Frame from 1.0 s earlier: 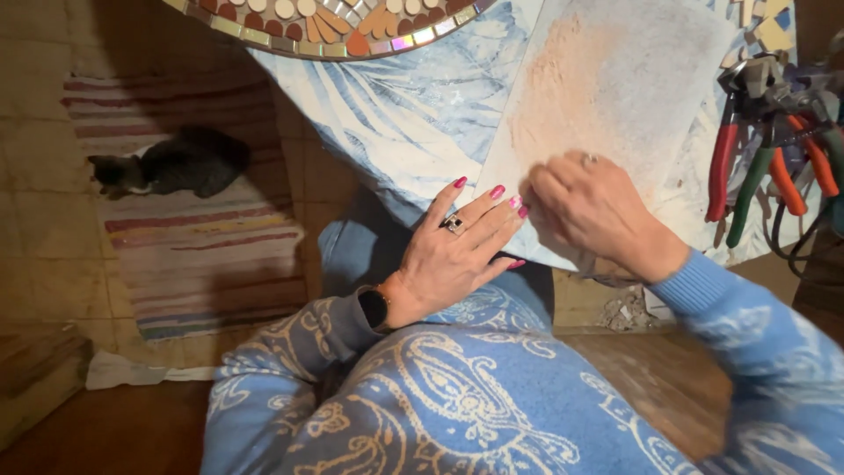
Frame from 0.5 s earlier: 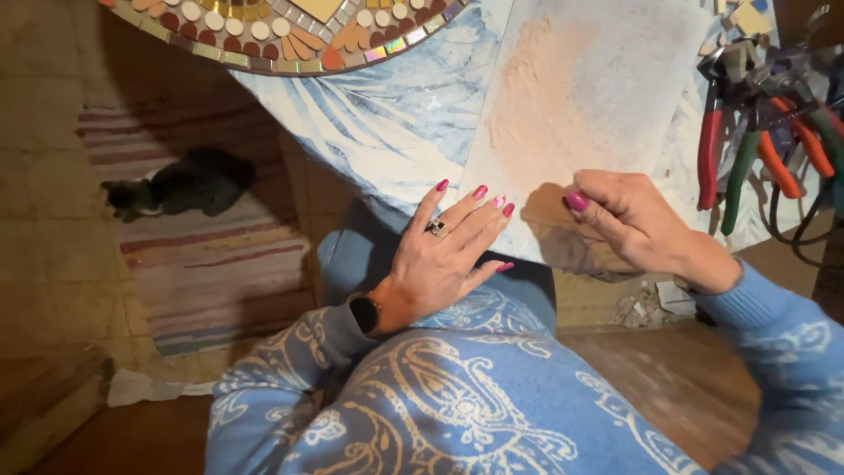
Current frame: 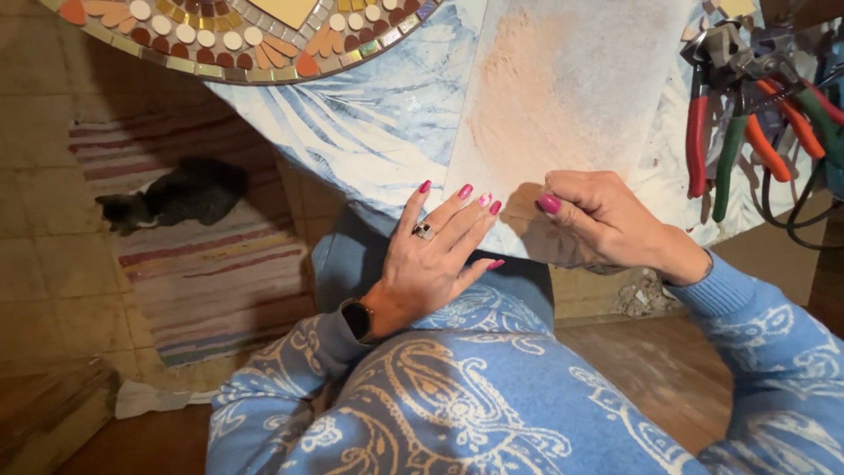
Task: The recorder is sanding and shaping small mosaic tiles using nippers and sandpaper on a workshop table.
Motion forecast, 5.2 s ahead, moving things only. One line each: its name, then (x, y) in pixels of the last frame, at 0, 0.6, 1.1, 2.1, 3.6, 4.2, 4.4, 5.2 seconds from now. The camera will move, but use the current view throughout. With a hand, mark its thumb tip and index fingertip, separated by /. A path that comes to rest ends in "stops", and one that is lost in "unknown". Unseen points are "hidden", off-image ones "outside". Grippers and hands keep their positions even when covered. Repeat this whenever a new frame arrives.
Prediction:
small mosaic tile: hidden hidden hidden hidden (535, 225) (549, 226) (542, 190) hidden
left hand: (490, 263)/(491, 209) (490, 260)/(493, 212) (492, 261)/(493, 214) (493, 261)/(495, 210) (531, 251)/(552, 206) (546, 246)/(554, 216) (528, 219)/(545, 180) (479, 122)/(492, 112)
right hand: (548, 201)/(568, 214) (499, 169)/(511, 166) (580, 202)/(602, 208) (526, 206)/(520, 185) (544, 223)/(523, 219) (563, 215)/(556, 235) (556, 183)/(540, 188) outside

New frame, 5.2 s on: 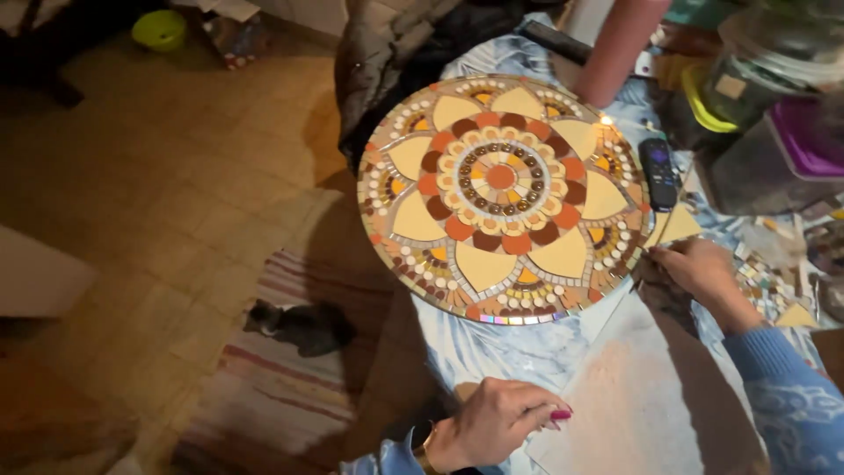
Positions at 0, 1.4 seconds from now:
thin wooden skewer: (673, 211) (633, 360)
left hand: (551, 408)/(563, 406) (542, 411)/(546, 397)
right hand: (655, 250)/(669, 265) (585, 358)/(580, 356)

